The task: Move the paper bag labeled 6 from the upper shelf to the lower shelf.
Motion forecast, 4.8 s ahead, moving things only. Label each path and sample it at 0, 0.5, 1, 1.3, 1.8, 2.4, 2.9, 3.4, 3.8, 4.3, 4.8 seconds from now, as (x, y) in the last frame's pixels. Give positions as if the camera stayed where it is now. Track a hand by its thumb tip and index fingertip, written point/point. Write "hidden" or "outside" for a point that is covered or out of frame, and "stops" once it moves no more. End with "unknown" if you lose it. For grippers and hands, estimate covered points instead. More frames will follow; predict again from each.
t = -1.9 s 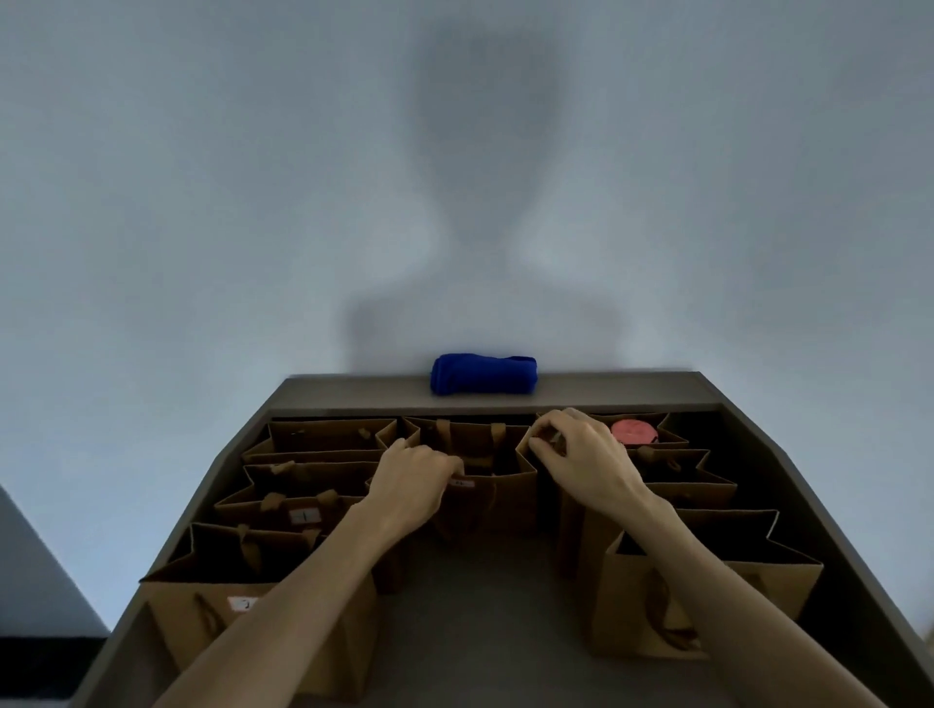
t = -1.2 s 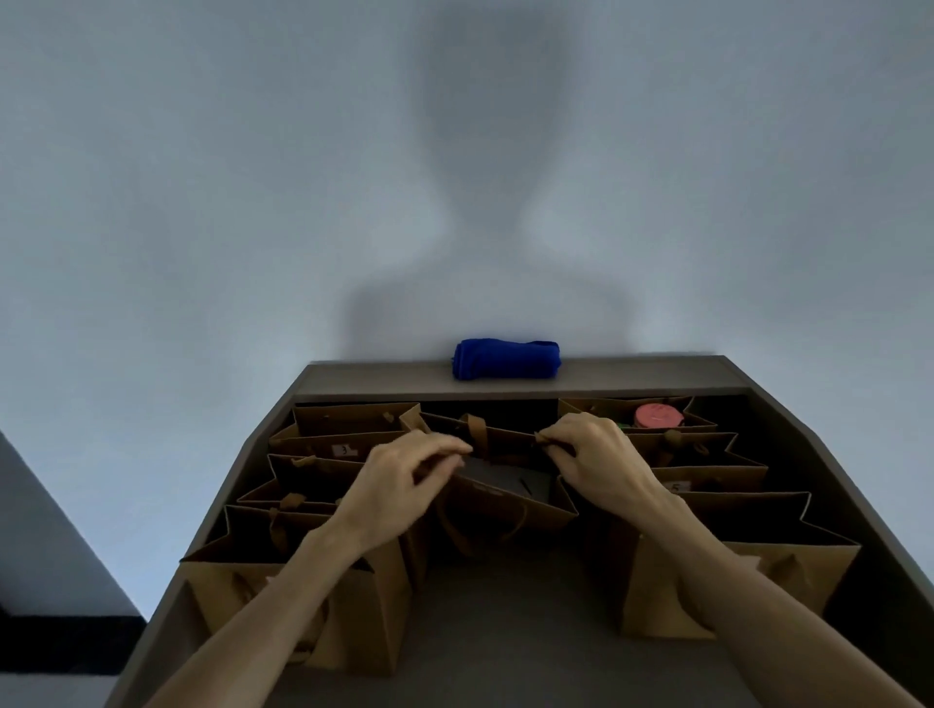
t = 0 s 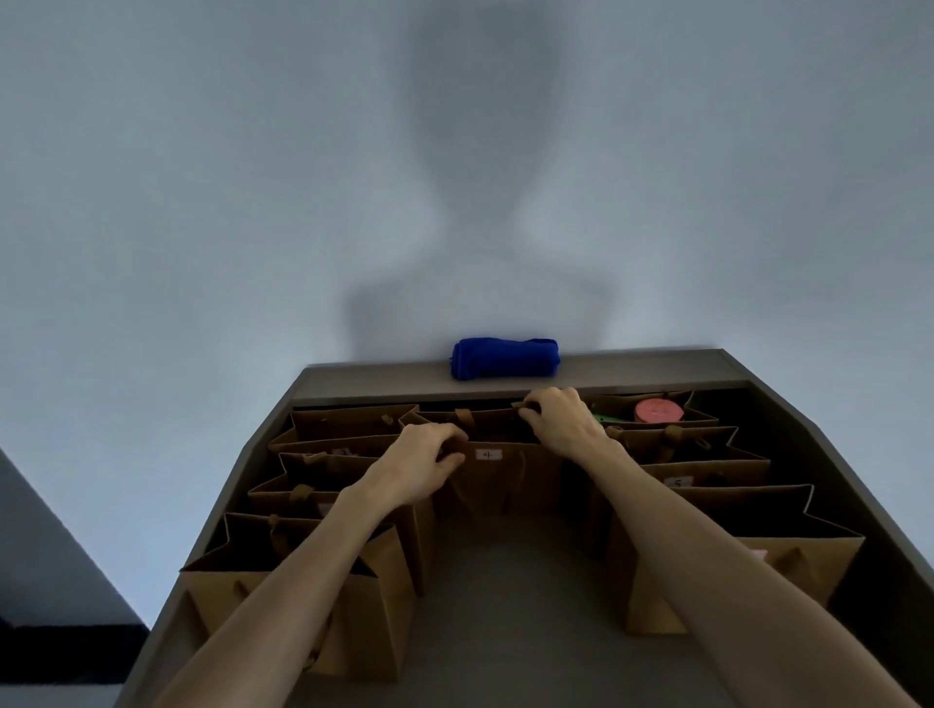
brown paper bag labeled 4: (499, 470) (490, 440) stops
brown paper bag labeled 7: (741, 566) (741, 566) (731, 574) (669, 561) (575, 532) (522, 560) (513, 527) (529, 491) stops
brown paper bag labeled 5: (692, 463) (692, 463) (692, 463) (692, 463) (692, 463) (692, 463) (692, 463) (662, 498) (677, 526) (700, 582) (700, 608)
left hand: (462, 452)/(470, 429) (580, 493)/(594, 477) (673, 545)/(692, 539) (595, 498)/(611, 492) (515, 512)/(532, 502) (476, 549)/(486, 540) (471, 500)/(472, 491) (623, 463)/(626, 437) (659, 467)/(661, 453) (685, 496)/(700, 493) (644, 517)/(670, 506)
right hand: (520, 408)/(519, 410) (666, 427)/(657, 419) (788, 476)/(772, 470) (768, 462)/(748, 450) (653, 518)/(649, 464) (603, 547)/(602, 514) (581, 486)/(582, 456) (707, 486)/(704, 474) (761, 545)/(748, 527) (824, 596)/(796, 576) (789, 598)/(761, 577)

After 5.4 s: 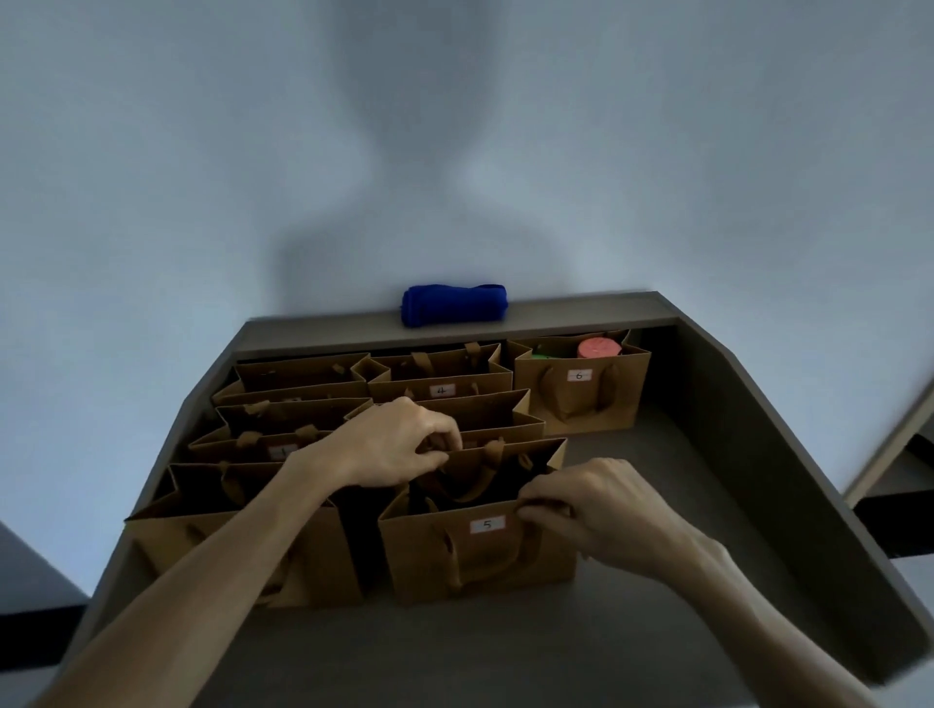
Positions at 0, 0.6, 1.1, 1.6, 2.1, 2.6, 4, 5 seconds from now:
brown paper bag labeled 5: (479, 533) (446, 528) stops
brown paper bag labeled 6: (579, 385) (579, 385) (597, 374) (603, 380) (596, 389) (662, 318) outside outside
left hand: (448, 453)/(466, 444) (516, 373)/(525, 365) (545, 342)/(545, 325) (558, 344)/(566, 338) (559, 336)/(561, 327) (562, 278)/(570, 281) outside/(314, 636) outside
right hand: (530, 507)/(511, 498) (615, 384)/(608, 369) (640, 378)/(636, 374) (624, 402)/(628, 329) (606, 400)/(596, 352) (675, 343)/(688, 297) outside/(631, 685) outside

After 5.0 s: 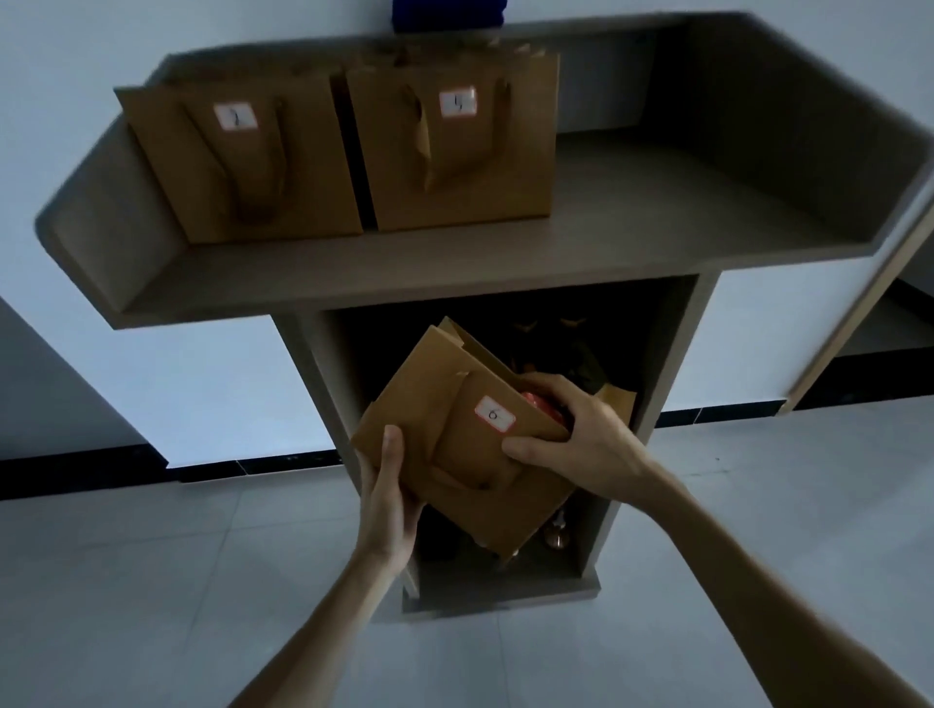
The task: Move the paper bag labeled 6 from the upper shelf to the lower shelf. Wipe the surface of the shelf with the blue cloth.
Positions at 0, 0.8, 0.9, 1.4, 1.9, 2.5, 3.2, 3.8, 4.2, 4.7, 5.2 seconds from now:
brown paper bag labeled 6: (467, 441) (440, 450) (439, 444) (455, 432) (484, 429) (484, 431) (484, 431) (484, 431) (484, 431) hidden hidden
left hand: (404, 432)/(388, 409) (404, 427)/(412, 403) (399, 414)/(414, 398) (417, 399)/(443, 390) (454, 412)/(461, 403) (442, 427)/(453, 424) (406, 382)/(420, 375) (304, 186)/(332, 195) (314, 90)/(336, 82) outside outside
right hand: (502, 442)/(516, 373) (464, 449)/(462, 405) (469, 459)/(458, 411) (476, 446)/(447, 391) (478, 427)/(461, 379) (485, 428)/(481, 389) (506, 372)/(496, 356) outside outside outside outside

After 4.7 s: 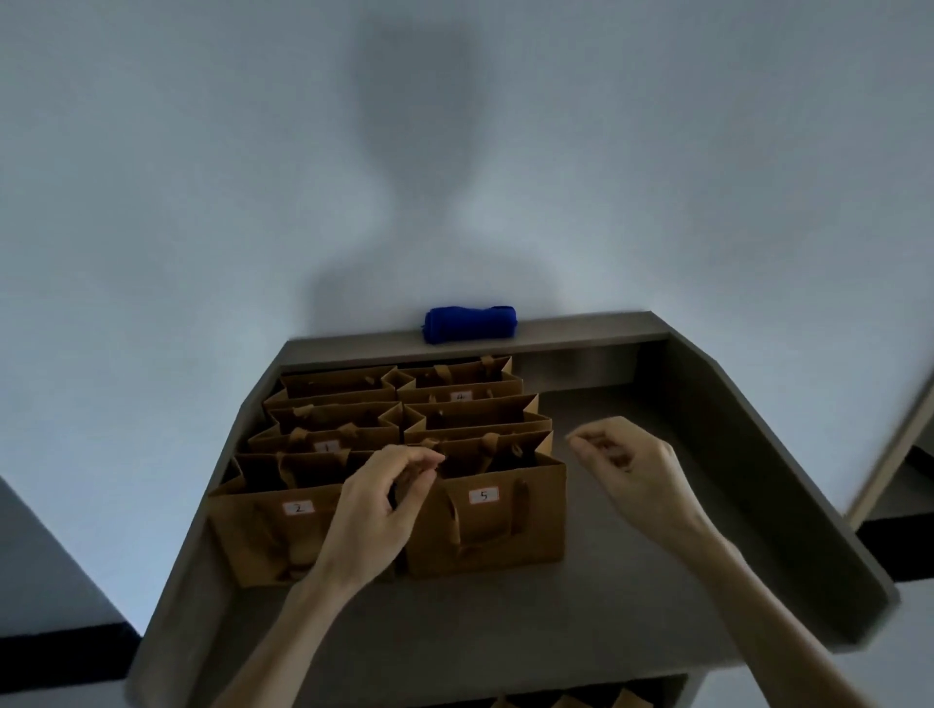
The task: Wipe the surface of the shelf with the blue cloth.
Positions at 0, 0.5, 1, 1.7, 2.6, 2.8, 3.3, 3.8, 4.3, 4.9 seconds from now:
blue cloth: (470, 323) (470, 323) (463, 322) (495, 327) (603, 512) (610, 563) (451, 604) (654, 545) (491, 598) (666, 515)
left hand: (437, 476)/(441, 458) (469, 409)/(468, 394) (504, 437)/(493, 394) (483, 440)/(488, 418) (525, 394)/(513, 372) stops
right hand: (575, 451)/(567, 439) (545, 375)/(537, 370) (474, 321)/(469, 290) (507, 331)/(505, 311) (598, 512)/(592, 477) (610, 562)/(600, 529) (433, 617)/(423, 569) (654, 543)/(647, 512) (473, 605)/(465, 559) (662, 512)/(667, 485)

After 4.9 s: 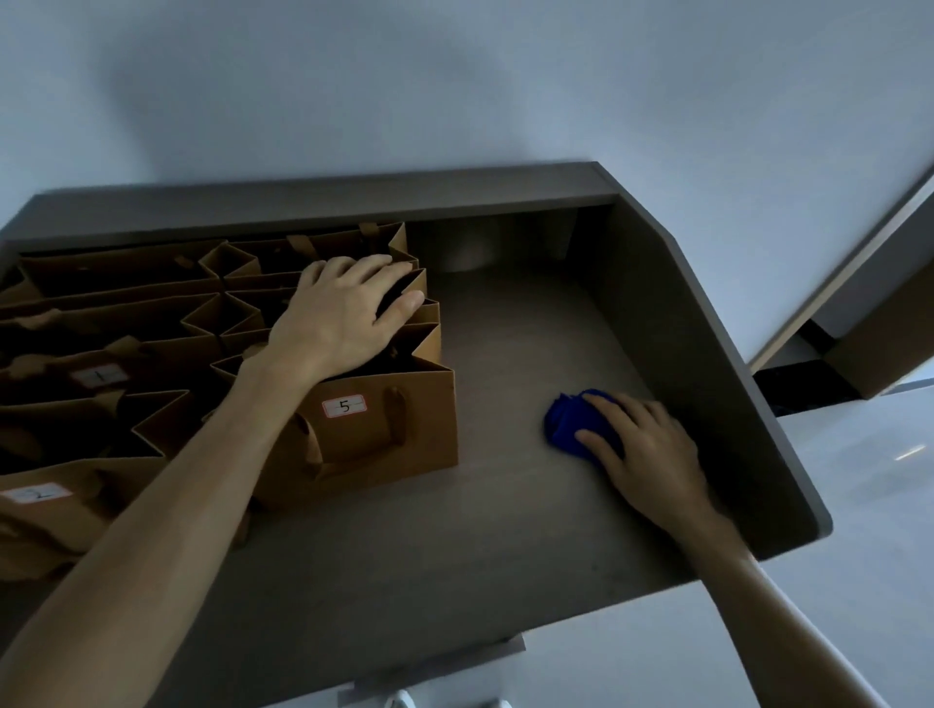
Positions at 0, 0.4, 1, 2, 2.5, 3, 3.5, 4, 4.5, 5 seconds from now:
brown paper bag labeled 4: (318, 248) (318, 248) (318, 248) (318, 248) (318, 248) (318, 248) (318, 248) (318, 248) (318, 248) (456, 229)
brown paper bag labeled 7: (260, 311) (260, 311) (260, 311) (260, 311) (260, 311) (260, 311) (260, 311) (260, 311) (333, 304) (459, 280)
brown paper bag labeled 5: (355, 420) (355, 420) (355, 420) (355, 420) (355, 420) (355, 420) (355, 420) (355, 420) (343, 425) (488, 392)
blue cloth: (587, 423) (566, 377) (501, 349) (485, 289) (528, 265) (529, 414) (399, 576) (344, 608) stops
left hand: (416, 290)/(406, 258) (415, 292)/(408, 259) (416, 288)/(409, 258) (412, 285)/(407, 259) (414, 282)/(409, 260) (414, 287)/(410, 260) (415, 289)/(411, 263) (379, 286)/(379, 246) (291, 291)/(311, 275) (431, 255)/(449, 245)
right hand: (585, 431)/(593, 395) (558, 387)/(576, 354) (483, 361)/(487, 327) (433, 296)/(435, 270) (539, 281)/(545, 260) (533, 445)/(526, 404) (392, 609)/(365, 562) (367, 490)/(344, 447) (375, 322)/(362, 307) (520, 282)/(504, 277)

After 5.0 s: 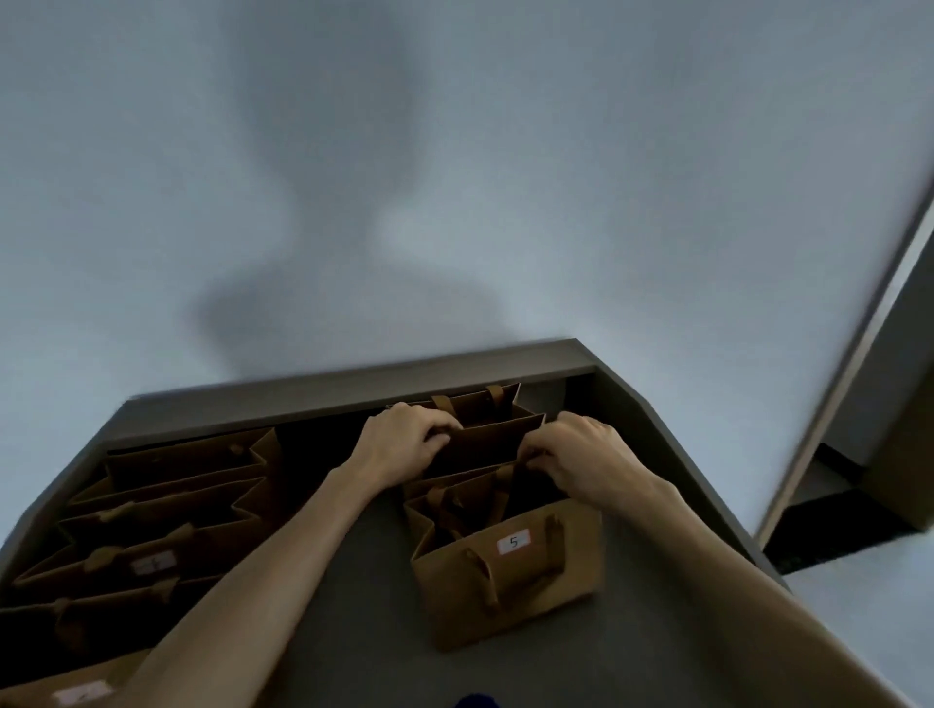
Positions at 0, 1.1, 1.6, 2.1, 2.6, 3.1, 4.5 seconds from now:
brown paper bag labeled 4: (470, 409) (543, 402) stops
brown paper bag labeled 7: (474, 451) (569, 439) stops
brown paper bag labeled 5: (508, 558) (619, 529) stops
blue cloth: (476, 702) (476, 702) outside outside (322, 610) outside (369, 506)
left hand: (450, 433)/(465, 423) (453, 424)/(464, 418) (248, 478)/(259, 459) (242, 470)/(251, 458) (234, 481)/(247, 467) (243, 483)/(249, 466) (248, 471)/(253, 456)
right hand: (526, 454)/(513, 449) (490, 494)/(470, 481) outside outside (339, 620)/(345, 566) outside (396, 523)/(396, 488)

